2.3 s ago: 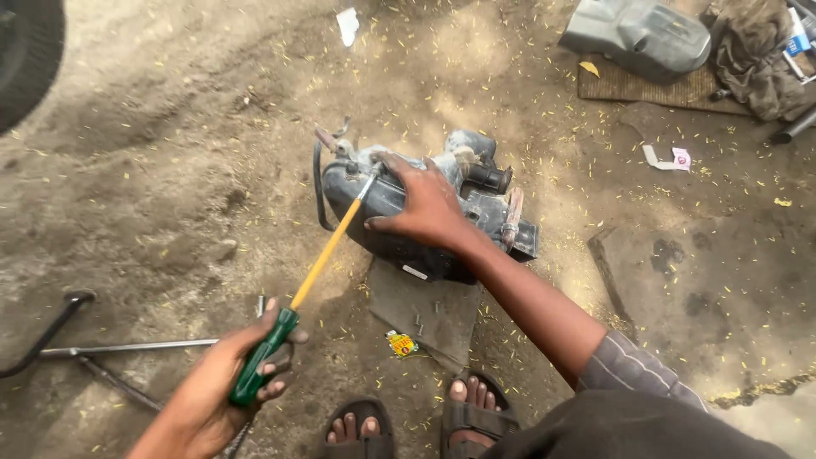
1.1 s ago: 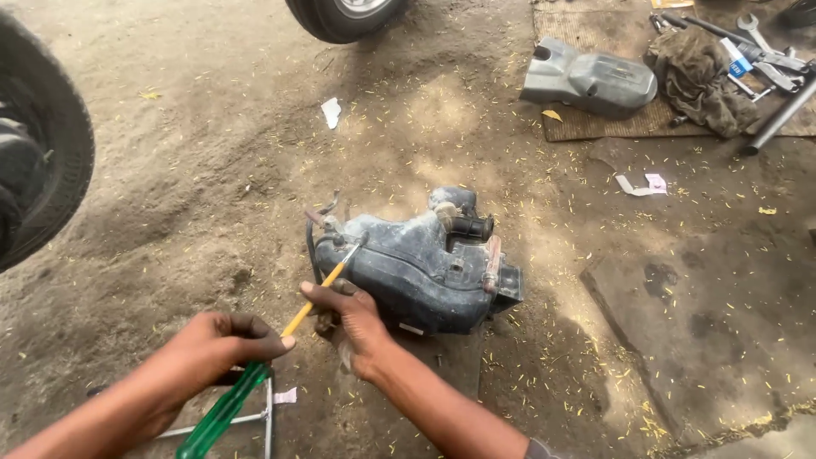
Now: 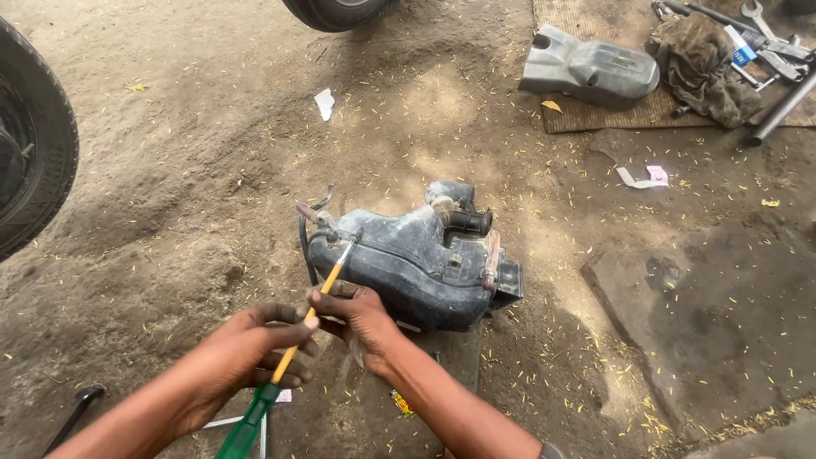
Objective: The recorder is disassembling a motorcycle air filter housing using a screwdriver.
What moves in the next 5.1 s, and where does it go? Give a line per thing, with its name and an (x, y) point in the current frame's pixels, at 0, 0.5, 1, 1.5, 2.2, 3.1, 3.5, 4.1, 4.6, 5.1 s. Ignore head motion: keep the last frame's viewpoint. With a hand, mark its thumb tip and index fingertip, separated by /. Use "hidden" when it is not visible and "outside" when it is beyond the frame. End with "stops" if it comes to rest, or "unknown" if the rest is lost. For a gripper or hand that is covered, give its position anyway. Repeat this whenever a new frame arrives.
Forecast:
green-handled yellow screwdriver: (286, 361) (294, 361) (293, 363) (290, 360) (279, 362) (234, 441) outside (224, 437) (306, 413) (362, 396)
small metal screw: (353, 238) (353, 238) (353, 238) (353, 238) (358, 244) (404, 341) (421, 379) hidden hidden hidden
left hand: (307, 325)/(306, 327) (309, 319)/(317, 334) (307, 320)/(320, 335) (307, 316)/(319, 329) (300, 310)/(315, 322) (275, 404)/(275, 392) (252, 452)/(254, 434) (237, 447)/(253, 407) outside/(290, 422) (354, 447)/(357, 387)
right hand: (314, 295)/(312, 295) (317, 296)/(304, 288) (329, 295)/(308, 290) (342, 277)/(348, 287) (358, 250)/(356, 236) (362, 294)/(360, 284) (423, 382)/(422, 371) (454, 317)/(475, 256) (431, 317)/(470, 288) (436, 322)/(442, 265)

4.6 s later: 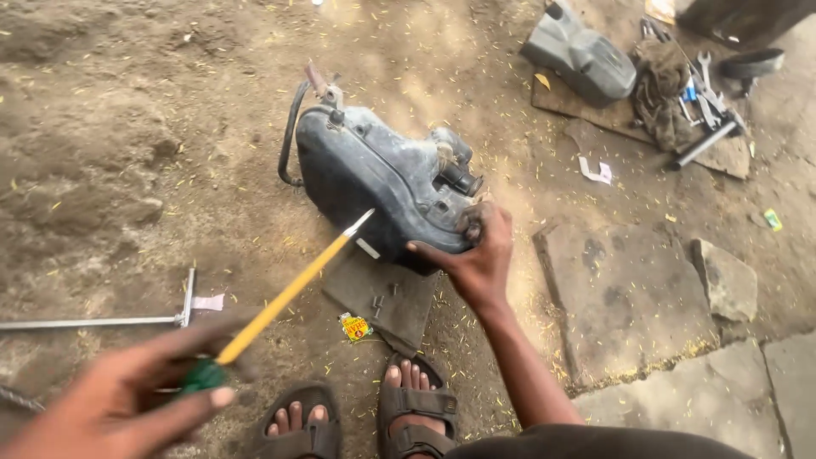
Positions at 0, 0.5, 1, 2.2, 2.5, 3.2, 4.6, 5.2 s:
green-handled yellow screwdriver: (261, 321) (343, 309) (351, 309) (350, 310) (350, 310) (339, 296) (326, 312) (306, 313)
left hand: (223, 397)/(238, 330) (330, 358)/(335, 299) (332, 363)/(333, 310) (335, 365)/(334, 310) (334, 364)/(332, 311) (300, 364)/(296, 319) (303, 351)/(292, 342) (282, 306)/(295, 338)
right hand: (415, 246)/(463, 224) (423, 250)/(442, 194) (466, 263)/(471, 217) (440, 234)/(440, 193) (430, 239)/(430, 201) (420, 260)/(428, 207) (408, 262)/(430, 214) (378, 282)/(360, 271)

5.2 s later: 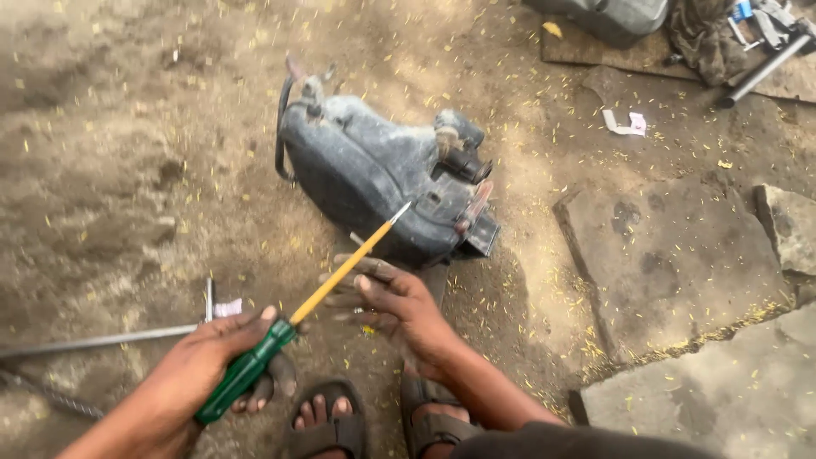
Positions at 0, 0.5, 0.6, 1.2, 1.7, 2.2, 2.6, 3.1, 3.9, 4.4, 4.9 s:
green-handled yellow screwdriver: (301, 314) (287, 309) (289, 316) (307, 316) (305, 314) (302, 316) (311, 327) (294, 320) (291, 322) (277, 325) (221, 388)
small metal screw: (413, 201) (413, 201) (413, 201) (413, 201) (413, 201) (413, 201) (413, 201) (413, 201) (406, 228) hidden hidden
left hand: (274, 310)/(294, 338) (294, 335)/(277, 337) (302, 332)/(282, 338) (335, 307)/(324, 310) (347, 294)/(336, 302) (341, 280)/(334, 283) (341, 278)/(341, 287) (335, 268)/(334, 281) (301, 293)/(306, 311) (276, 306)/(281, 319) (225, 407)/(219, 382)
right hand: (363, 278)/(348, 268) (348, 248)/(346, 253) (349, 246)/(348, 252) (357, 258)/(353, 253) (361, 255)/(351, 251) (368, 250)/(358, 242) (389, 234)/(359, 227) (386, 245)/(388, 267) (401, 230)/(405, 207) (393, 282)/(391, 272) (381, 164)/(389, 124)

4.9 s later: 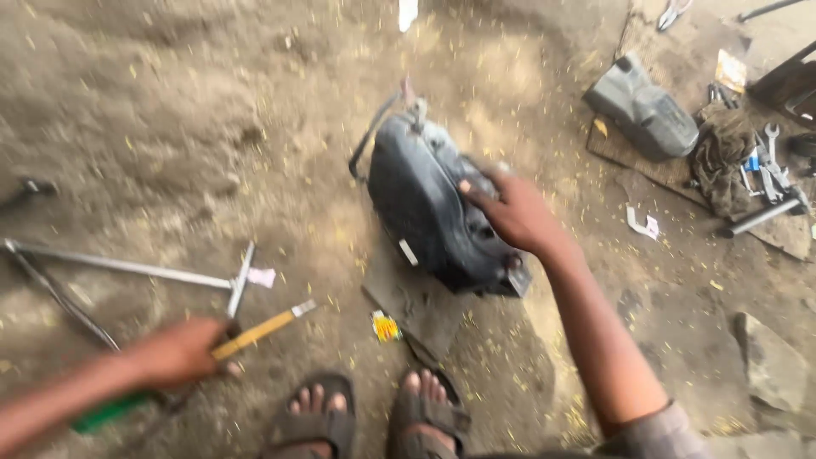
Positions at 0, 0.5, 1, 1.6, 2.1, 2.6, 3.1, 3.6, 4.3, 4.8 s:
green-handled yellow screwdriver: (214, 354) (234, 372) stops
dark plastic air filter housing cover: (421, 210) (434, 226) (419, 236) (411, 278) (410, 286) (409, 289) (402, 292) (406, 287) (380, 289) (262, 286)
left hand: (235, 370)/(232, 344) (423, 172)/(408, 124) (391, 167)/(389, 164) (401, 230)/(399, 225) (387, 251)/(388, 242) (382, 249)/(384, 241) (371, 258)/(374, 245) (375, 233)/(377, 224) (336, 250)/(342, 235) unknown
right hand: (465, 190)/(477, 160) (460, 175)/(466, 167) (464, 170)/(465, 169) (465, 170)/(469, 167) (467, 173)/(470, 167) (528, 285)/(538, 273) (506, 296)/(514, 290) (513, 292)/(515, 289) (500, 337)/(509, 337) (421, 328)/(439, 282)

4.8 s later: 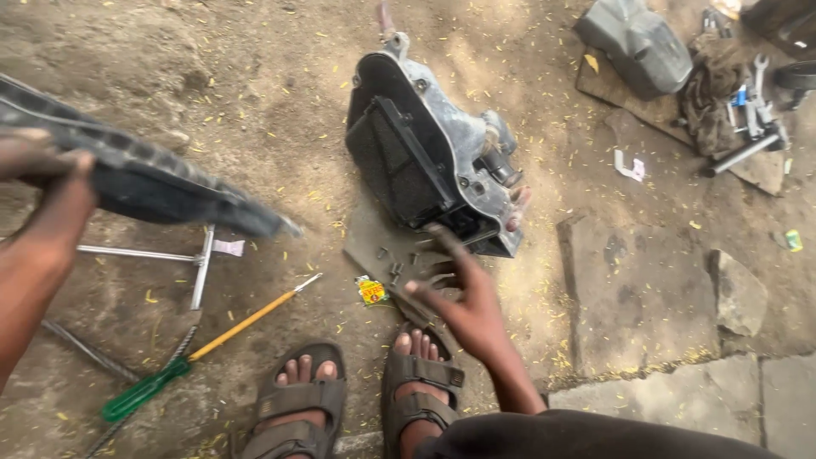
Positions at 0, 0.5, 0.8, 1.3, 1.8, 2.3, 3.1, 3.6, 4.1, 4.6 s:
dark plastic air filter housing cover: (220, 262) (104, 265) stops
black air filter element: (398, 148) (398, 148) (398, 148) (368, 147) (370, 145) (372, 142) (361, 160) (372, 156) (350, 189) (392, 270)
right hand: (405, 296)/(422, 244) (417, 238)/(448, 179) (431, 222)/(447, 185) (443, 219)/(449, 197) (427, 222)/(444, 173) (433, 148)/(452, 126) (448, 147)/(462, 129) (448, 147)/(461, 127) (448, 150)/(460, 116) (446, 295)/(428, 277)

